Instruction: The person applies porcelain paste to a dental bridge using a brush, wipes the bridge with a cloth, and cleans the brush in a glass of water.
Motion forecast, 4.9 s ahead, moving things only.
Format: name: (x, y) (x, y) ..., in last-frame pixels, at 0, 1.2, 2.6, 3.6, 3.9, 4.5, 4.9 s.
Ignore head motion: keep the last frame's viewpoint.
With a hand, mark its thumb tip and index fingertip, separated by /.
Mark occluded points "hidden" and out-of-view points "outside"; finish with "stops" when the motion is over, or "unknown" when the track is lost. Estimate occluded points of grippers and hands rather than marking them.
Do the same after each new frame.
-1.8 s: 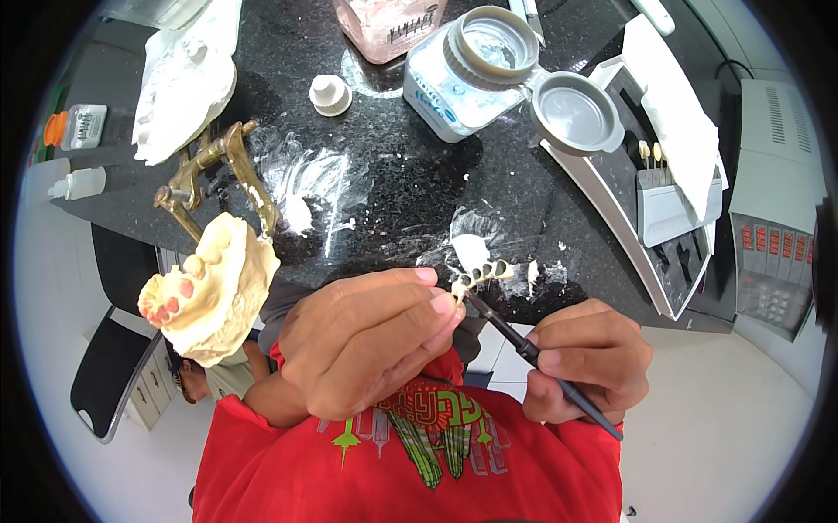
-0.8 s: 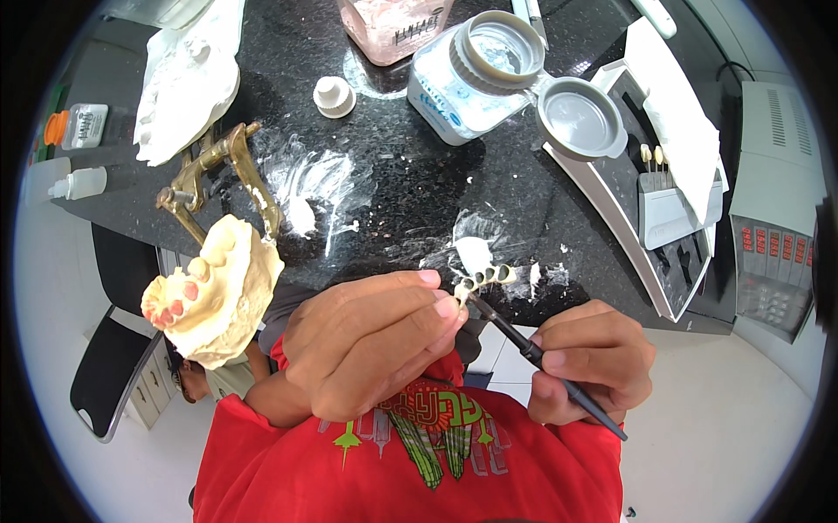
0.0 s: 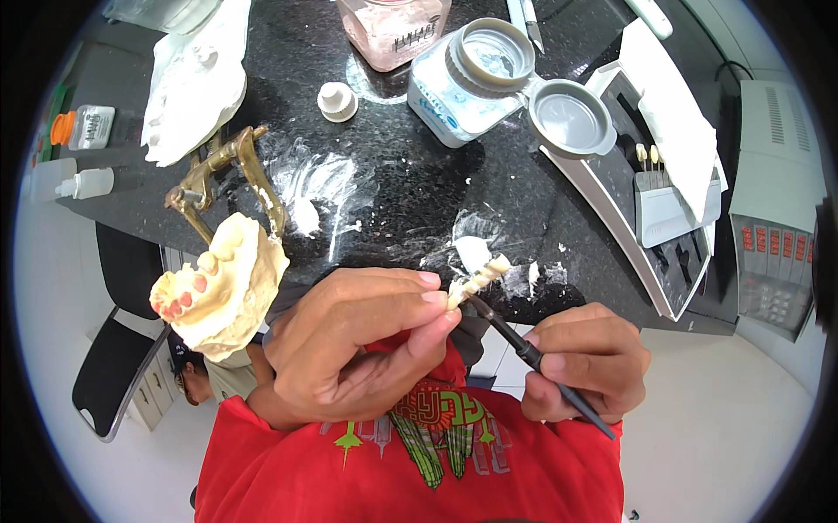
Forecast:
ivory dental bridge: (478, 281) (476, 281) (424, 280) (452, 275) stops
dark-handled porcelain brush: (542, 365) (540, 366) (613, 337) (523, 368) stops
left hand: (447, 309)/(435, 298) (447, 308)/(433, 296) (391, 305)/(378, 291) (418, 306)/(402, 297) unknown
right hand: (510, 367)/(538, 357) (507, 373)/(537, 359) (577, 326)/(601, 310) (491, 365)/(519, 358) (494, 369)/(521, 360) (493, 368)/(521, 361) (494, 376)/(520, 366)

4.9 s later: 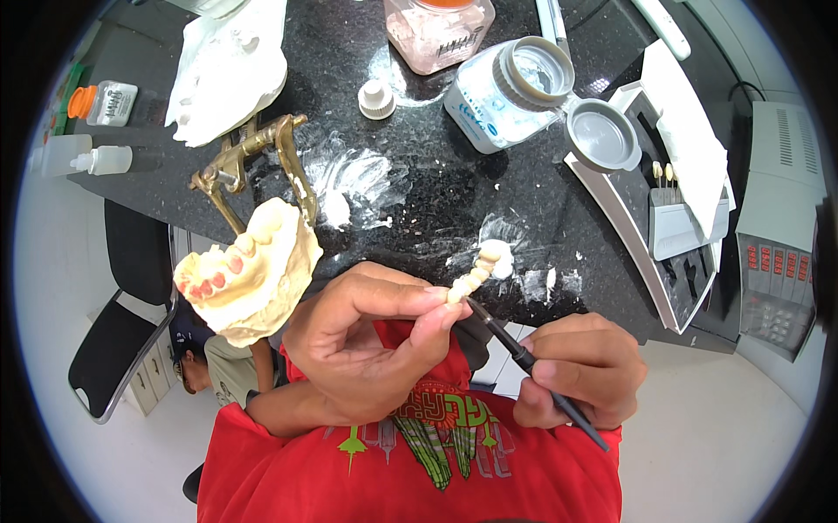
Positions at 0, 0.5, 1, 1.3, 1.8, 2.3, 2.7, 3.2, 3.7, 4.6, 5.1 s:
ivory dental bridge: (475, 277) (473, 277) (489, 294) (543, 286) (560, 268) (555, 273) (537, 286) (540, 289) (552, 273) (545, 316) (539, 308)
dark-handled porcelain brush: (538, 371) (536, 374) (718, 289) (740, 285) (725, 393) (668, 377) (634, 365) (629, 345) (652, 361) (659, 366) (645, 371)
folded white tissue: (695, 170) (695, 170) (695, 170) (728, 171) (708, 291) (611, 266) (593, 274) (587, 268) (596, 273) (721, 208) (721, 208)
left hand: (434, 304)/(430, 297) (437, 307)/(426, 297) (457, 309)/(453, 305) (503, 306)/(496, 287) (512, 292)/(502, 279) (508, 294)/(506, 280) (506, 296)/(506, 286) (520, 301)/(519, 287) (510, 295)/(507, 280) (484, 332)/(501, 346) (484, 318)/(490, 316)
right hand: (506, 375)/(533, 364) (508, 378)/(537, 365) (703, 230)/(727, 205) (734, 215)/(737, 197) (703, 301)/(735, 302) (577, 298)/(634, 307) (535, 304)/(570, 297) (533, 306)/(557, 286) (557, 304)/(602, 302) (570, 312)/(617, 267) (559, 313)/(619, 274)

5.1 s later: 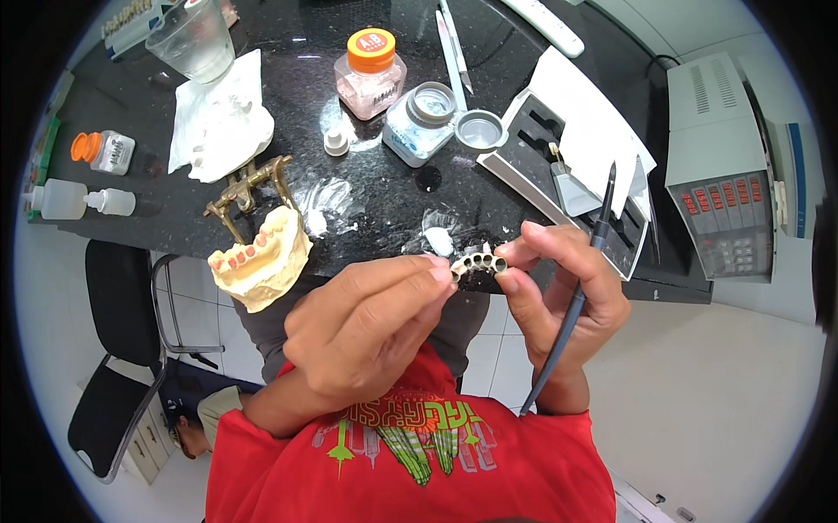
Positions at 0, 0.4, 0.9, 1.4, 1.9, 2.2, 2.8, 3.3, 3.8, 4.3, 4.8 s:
ivory dental bridge: (477, 261) (475, 256) (477, 268) (474, 274) (441, 294) (431, 311) (407, 317) (405, 324) (399, 319) (420, 310) (422, 309)
dark-handled porcelain brush: (580, 290) (578, 290) (579, 274) (572, 274) (626, 261) (633, 30) outside outside (321, 35) (555, 297) (520, 320)
left hand: (440, 283)/(439, 267) (436, 285)/(426, 261) (457, 301)/(445, 244) (464, 305)/(464, 235) (448, 335)/(447, 250) (434, 352)/(430, 268) (406, 345)/(409, 291) (403, 350)/(401, 296) (397, 346)/(391, 288) (426, 345)/(411, 274) (433, 346)/(416, 274)
right hand: (498, 268)/(526, 220) (495, 259)/(528, 221) (498, 263)/(523, 213) (490, 264)/(511, 224) (655, 270)/(634, 218) (657, 38)/(641, 12) outside outside (292, 51)/(284, 45) (536, 295)/(541, 260) (494, 331)/(509, 305)

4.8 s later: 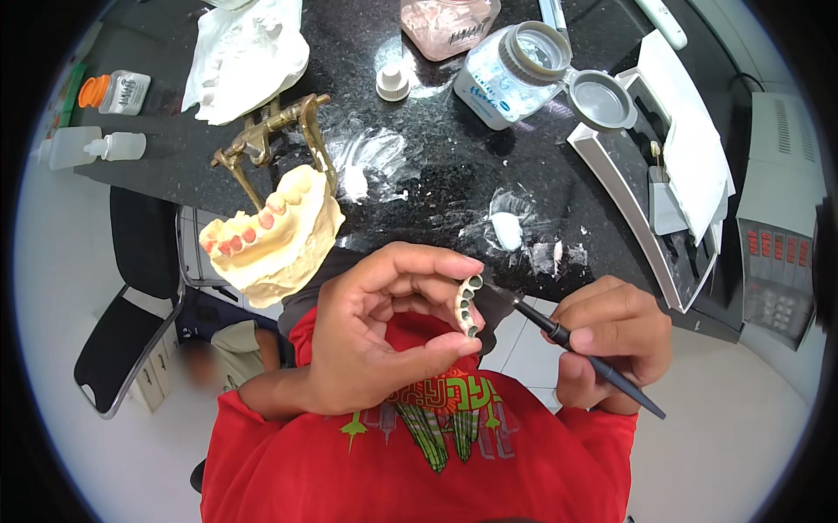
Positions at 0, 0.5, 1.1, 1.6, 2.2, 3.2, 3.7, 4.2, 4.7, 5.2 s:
dark-handled porcelain brush: (576, 345) (653, 312) (576, 340) (575, 339) (572, 339) (571, 343) (571, 343) (574, 343) stops
right hand: (542, 347)/(571, 329) (643, 309)/(647, 291) (539, 340)/(571, 324) (534, 339)/(564, 320) (531, 344)/(561, 324) (528, 350)/(559, 327) (529, 348)/(558, 326) (532, 349)/(560, 326) (528, 348)/(557, 327) (547, 349)/(571, 330)

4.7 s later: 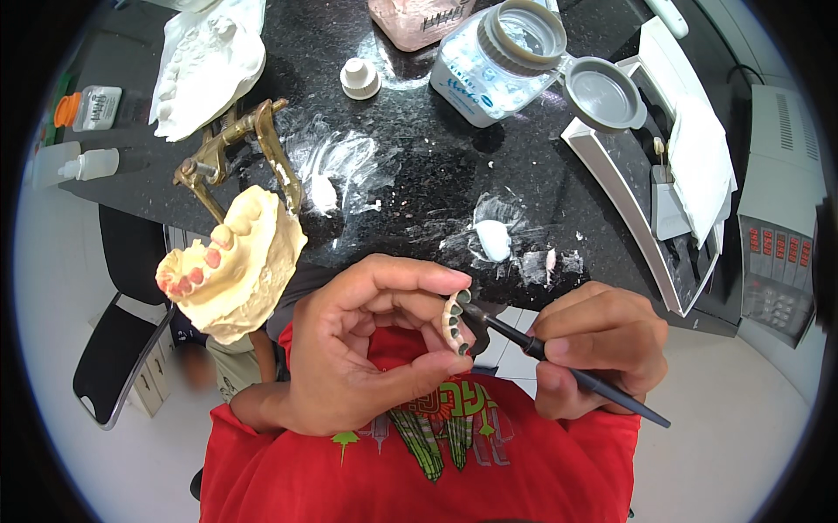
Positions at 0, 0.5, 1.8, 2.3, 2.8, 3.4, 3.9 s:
ivory dental bridge: (453, 322) (452, 322) (449, 315) (453, 303) stops
dark-handled porcelain brush: (563, 362) (570, 362) (588, 347) (569, 347) (565, 346) stops
left hand: (461, 371)/(449, 273) (461, 371)/(447, 273) (453, 352)/(446, 279) (450, 335)/(451, 267) (452, 336)/(455, 267) stops
right hand: (516, 366)/(547, 347) (536, 366)/(562, 350) (552, 365)/(585, 344) (533, 359)/(575, 341) (527, 358)/(565, 341) (524, 361)/(562, 341) (524, 366)/(566, 343)

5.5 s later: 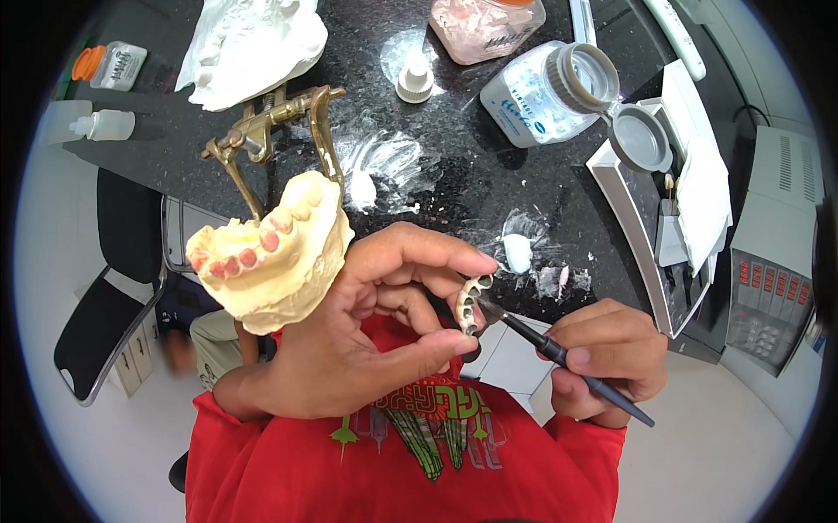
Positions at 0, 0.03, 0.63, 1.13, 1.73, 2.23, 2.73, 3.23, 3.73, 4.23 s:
dark-handled porcelain brush: (566, 360) (565, 359) (585, 354) (572, 361) stops
left hand: (457, 351)/(465, 271) (457, 351)/(466, 271) (458, 343)/(464, 263) (452, 330)/(475, 268) (452, 329)/(475, 272) (451, 330)/(473, 272) (453, 329)/(477, 272) (450, 329)/(477, 272) (449, 329)/(476, 271) (452, 330)/(460, 250)
right hand: (527, 372)/(565, 357) (528, 372)/(566, 356) (547, 366)/(589, 353) (539, 372)/(572, 359) (534, 370)/(568, 357) (530, 371)/(566, 356) (533, 368)/(567, 352) (532, 372)/(565, 352) (530, 372)/(564, 354) (541, 377)/(581, 362)

